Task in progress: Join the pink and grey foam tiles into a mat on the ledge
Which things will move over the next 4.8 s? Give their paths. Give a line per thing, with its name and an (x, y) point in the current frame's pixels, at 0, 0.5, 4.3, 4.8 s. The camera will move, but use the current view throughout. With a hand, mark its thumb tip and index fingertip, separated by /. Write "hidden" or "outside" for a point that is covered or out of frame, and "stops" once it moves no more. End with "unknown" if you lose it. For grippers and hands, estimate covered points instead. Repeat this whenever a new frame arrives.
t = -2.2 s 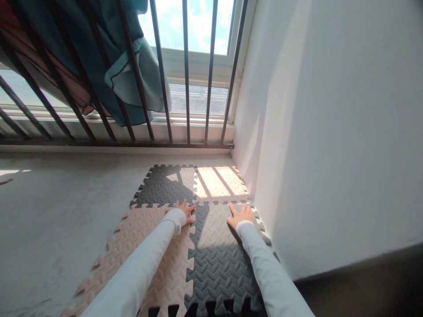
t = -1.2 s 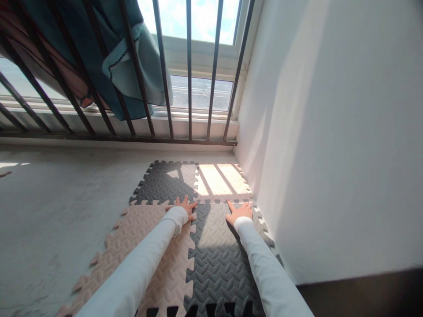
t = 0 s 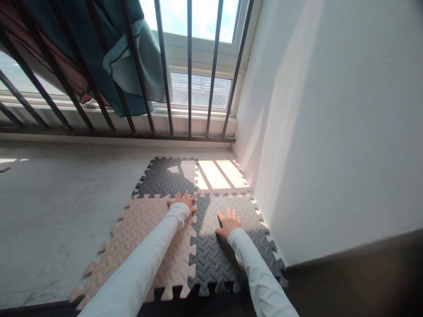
pink foam tile: (151, 238) (151, 238) (118, 263) (44, 260)
left hand: (197, 209)/(196, 196) (182, 310)/(192, 262) (172, 238)/(176, 216) outside/(77, 288)
right hand: (217, 231)/(219, 212) (198, 289)/(203, 253) unknown

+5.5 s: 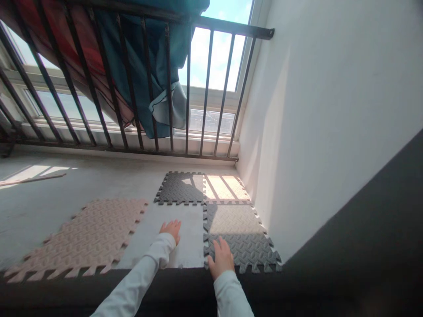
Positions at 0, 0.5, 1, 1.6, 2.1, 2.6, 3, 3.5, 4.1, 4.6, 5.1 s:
grey foam tile: (181, 188) (181, 188) (181, 188) (182, 186) (177, 168) (147, 193) (106, 228) (98, 240) (94, 235) (89, 236) (88, 235)
left hand: (177, 236)/(179, 223) (202, 213)/(202, 206) (204, 205)/(203, 201) (202, 196)/(203, 197) (181, 165)/(182, 164) unknown
right hand: (212, 258)/(214, 241) (218, 222)/(222, 210) (210, 214)/(218, 203) (210, 214)/(217, 204) unknown

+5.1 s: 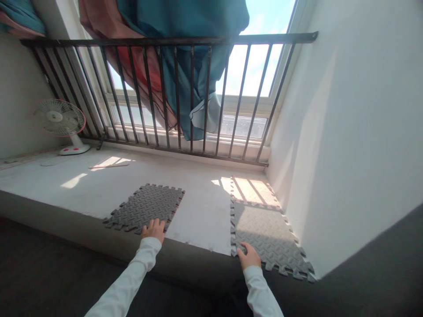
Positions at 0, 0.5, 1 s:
left hand: (161, 232)/(166, 226) (164, 229)/(168, 234) (165, 229)/(168, 231)

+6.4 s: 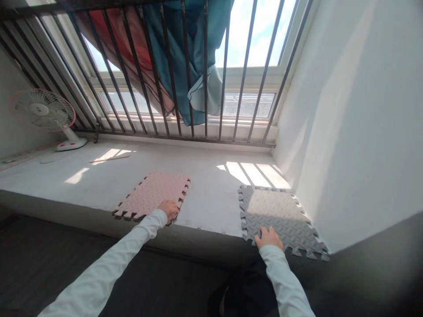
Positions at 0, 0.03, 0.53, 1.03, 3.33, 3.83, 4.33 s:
grey foam tile: (278, 217) (278, 217) (278, 217) (278, 217) hidden hidden (154, 198)

